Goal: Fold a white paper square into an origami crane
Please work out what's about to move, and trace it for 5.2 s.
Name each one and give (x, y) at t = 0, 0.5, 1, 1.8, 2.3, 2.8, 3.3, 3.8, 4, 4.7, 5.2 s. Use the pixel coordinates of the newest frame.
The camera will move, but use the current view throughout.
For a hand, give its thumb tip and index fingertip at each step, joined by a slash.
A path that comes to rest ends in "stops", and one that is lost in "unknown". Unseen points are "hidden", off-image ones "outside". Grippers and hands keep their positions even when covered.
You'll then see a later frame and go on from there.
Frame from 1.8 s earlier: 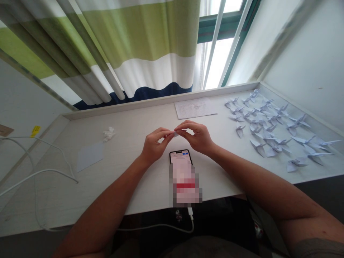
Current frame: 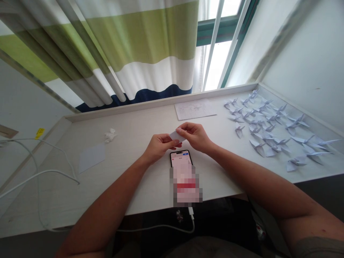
left hand: (182, 141)/(179, 144) (183, 142)/(181, 143) (178, 134)/(176, 136) (182, 139)/(181, 140) (180, 136)/(179, 135) (179, 137)/(178, 138) (182, 142)/(180, 144) (181, 137)/(178, 142) (180, 135)/(175, 144) (170, 139)/(170, 136) (168, 139)/(172, 139)
right hand: (176, 131)/(177, 134) (179, 127)/(179, 138) (173, 135)/(176, 138) (175, 134)/(176, 139) (174, 136)/(176, 136) (175, 138)/(174, 137) (175, 131)/(177, 137) (175, 130)/(180, 135) (175, 129)/(179, 134) (178, 144)/(175, 144) (178, 142)/(174, 141)

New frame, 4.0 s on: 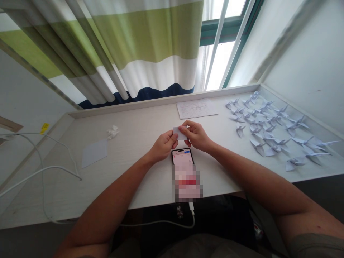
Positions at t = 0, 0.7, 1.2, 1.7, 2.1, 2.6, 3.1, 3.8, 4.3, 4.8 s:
left hand: (182, 133)/(177, 142) (172, 137)/(171, 134) (170, 137)/(174, 137) (172, 138)/(173, 140) (172, 139)/(173, 141) (171, 137)/(172, 139) (172, 137)/(173, 139) (172, 138)/(173, 139) (171, 137)/(172, 139) (172, 138)/(170, 141)
right hand: (177, 126)/(181, 132) (180, 143)/(176, 142) (179, 140)/(175, 139) (178, 137)/(177, 140) (179, 138)/(178, 140) (178, 134)/(178, 137) (176, 135)/(177, 136) (178, 134)/(177, 136) (179, 137)/(175, 136) (178, 135)/(179, 137)

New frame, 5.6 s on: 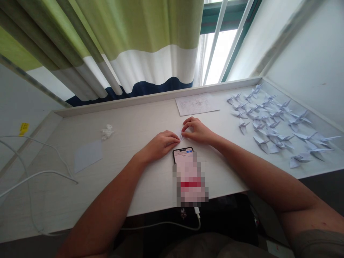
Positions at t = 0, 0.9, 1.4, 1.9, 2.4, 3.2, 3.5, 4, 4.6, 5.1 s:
left hand: (178, 144)/(182, 144) (178, 142)/(183, 142) (178, 143)/(184, 143) (178, 143)/(183, 143) (178, 143)/(183, 144) (178, 143)/(183, 143) (178, 143)/(183, 143) (175, 140)/(181, 140) (172, 142)/(177, 141) (178, 139)/(177, 136)
right hand: (182, 134)/(182, 134) (180, 133)/(180, 133) (179, 132)/(180, 133) (184, 125)/(182, 128) (181, 130)/(182, 133) (183, 126)/(182, 130) (180, 132)/(180, 130) (178, 131)/(181, 129) (180, 133)/(175, 130) (181, 133)/(181, 134)

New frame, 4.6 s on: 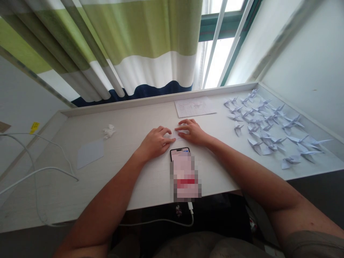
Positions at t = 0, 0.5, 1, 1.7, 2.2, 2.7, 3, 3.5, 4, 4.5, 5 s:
left hand: (170, 142)/(175, 142) (176, 140)/(175, 137) (176, 140)/(176, 137) (176, 140)/(178, 140) (176, 140)/(177, 141) (175, 143)/(177, 142) (174, 144)/(176, 141) (174, 145)/(177, 141) (173, 145)/(177, 140) (173, 143)/(179, 136) (176, 134)/(172, 133)
right hand: (178, 134)/(174, 131) (179, 134)/(178, 135) (178, 133)/(175, 134) (177, 132)/(176, 132) (185, 128)/(180, 129) (185, 136)/(176, 136) (186, 136)/(174, 133) (188, 134)/(174, 118) (185, 135)/(173, 132) (181, 131)/(179, 127) (175, 134)/(171, 128)

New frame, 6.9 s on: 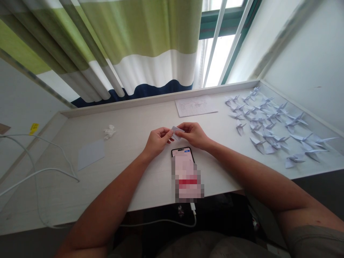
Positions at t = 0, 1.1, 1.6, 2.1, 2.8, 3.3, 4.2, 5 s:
right hand: (174, 133)/(175, 133) (171, 137)/(172, 133) (172, 139)/(173, 130) (172, 137)/(173, 130) (173, 138)/(174, 129) (173, 137)/(174, 129) (177, 125)/(179, 130) (176, 130)/(174, 131)

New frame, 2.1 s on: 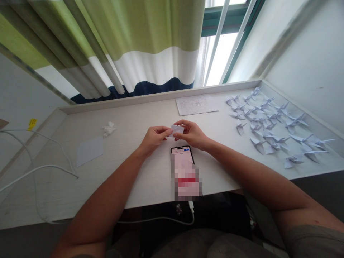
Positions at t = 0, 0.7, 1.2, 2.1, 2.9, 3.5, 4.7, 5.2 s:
left hand: (175, 130)/(173, 133) (172, 133)/(173, 134) (175, 132)/(173, 135) (178, 134)/(178, 127) (177, 129)/(176, 132) stops
right hand: (172, 136)/(173, 128) (172, 136)/(173, 127) (172, 136)/(173, 127) (177, 123)/(179, 129) (176, 129)/(174, 129) (178, 124)/(174, 126) (177, 130)/(175, 126) (178, 129)/(176, 130)

